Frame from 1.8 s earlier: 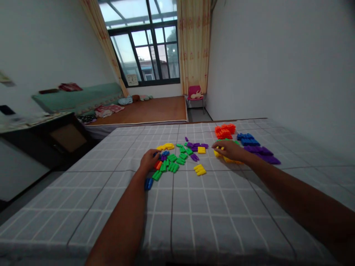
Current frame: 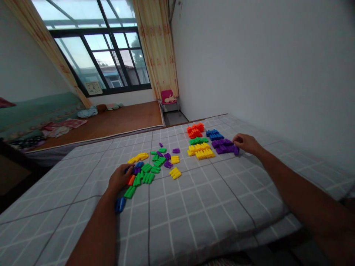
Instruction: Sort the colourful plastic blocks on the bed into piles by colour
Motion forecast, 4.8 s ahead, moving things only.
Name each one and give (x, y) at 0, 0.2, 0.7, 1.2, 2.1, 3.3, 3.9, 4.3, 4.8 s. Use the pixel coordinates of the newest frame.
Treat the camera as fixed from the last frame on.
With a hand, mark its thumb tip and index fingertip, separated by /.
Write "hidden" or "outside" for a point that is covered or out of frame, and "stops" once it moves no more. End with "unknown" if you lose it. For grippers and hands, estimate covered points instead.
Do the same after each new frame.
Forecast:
purple plastic block: (236, 150) (249, 153) (248, 148) (228, 144) hidden hidden hidden hidden hidden
purple plastic block: (176, 151) (176, 151) (176, 151) (176, 151) (175, 150) (213, 139) hidden hidden hidden
purple plastic block: (168, 156) (168, 156) (168, 156) (168, 156) (168, 156) (168, 156) (167, 155) (174, 158) (178, 155)
right hand: (232, 143)/(233, 143) (242, 141)/(242, 141) (247, 153)/(245, 150) (228, 142)/(231, 145) (178, 154)/(173, 151) (213, 141)/(213, 142) (167, 158)/(164, 155) (172, 156)/(171, 156) (179, 158)/(175, 156)

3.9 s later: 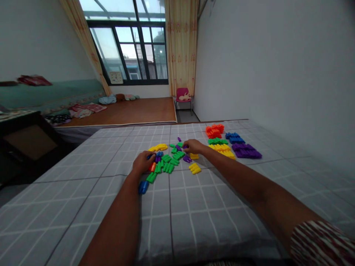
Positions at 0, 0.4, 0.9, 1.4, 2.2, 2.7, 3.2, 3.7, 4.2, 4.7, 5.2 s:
purple plastic block: (186, 149) (194, 153) (198, 150) (243, 139) hidden hidden hidden hidden hidden hidden hidden
purple plastic block: (158, 159) (158, 159) (158, 159) (158, 159) (158, 159) (158, 159) (174, 152) (190, 144) (187, 143) (255, 138) (261, 153)
left hand: (154, 156)/(156, 154) (154, 156)/(155, 154) (154, 155)/(154, 154) (154, 155)/(154, 154) (156, 152)/(157, 155) (142, 148)/(146, 150) (146, 151)/(149, 152) (155, 148)/(156, 149) (172, 156)/(172, 150) (172, 159)/(170, 152) (171, 160)/(168, 153)
right hand: (185, 151)/(183, 148) (192, 150)/(190, 150) (199, 153)/(194, 151) (243, 142)/(239, 139) (236, 140)/(230, 138) (169, 157)/(163, 159) unknown

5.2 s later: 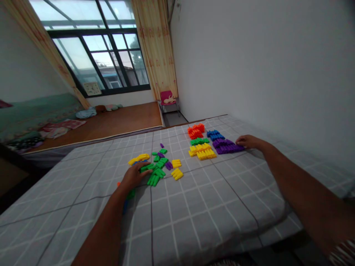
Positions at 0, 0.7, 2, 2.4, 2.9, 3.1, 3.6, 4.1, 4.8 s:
green plastic block: (151, 166) (145, 167) (203, 135) hidden hidden hidden hidden hidden hidden
green plastic block: hidden hidden (156, 170) (156, 170) (156, 167) (175, 141) (184, 142) (185, 147) (189, 144)
left hand: (154, 170)/(152, 163) (153, 170)/(152, 161) (148, 165)/(149, 160) (141, 166)/(142, 166) (138, 166)/(141, 164) (138, 166)/(140, 164) (138, 167)/(140, 165) (136, 166)/(139, 164) (154, 169)/(157, 166)
right hand: (240, 143)/(239, 144) (155, 165)/(154, 160) (201, 135)/(201, 137) (163, 163)/(160, 164) (157, 169)/(155, 166) (172, 146)/(171, 143) (184, 140)/(188, 140) (190, 150)/(183, 147) (171, 154)/(168, 151)

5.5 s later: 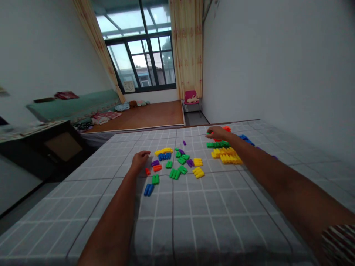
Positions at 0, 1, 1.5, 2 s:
green plastic block: (185, 157) (184, 157) (188, 151) (210, 143)
right hand: (206, 138)/(207, 136) (187, 160)/(182, 157) (192, 153)/(188, 148) (213, 146)/(210, 142)

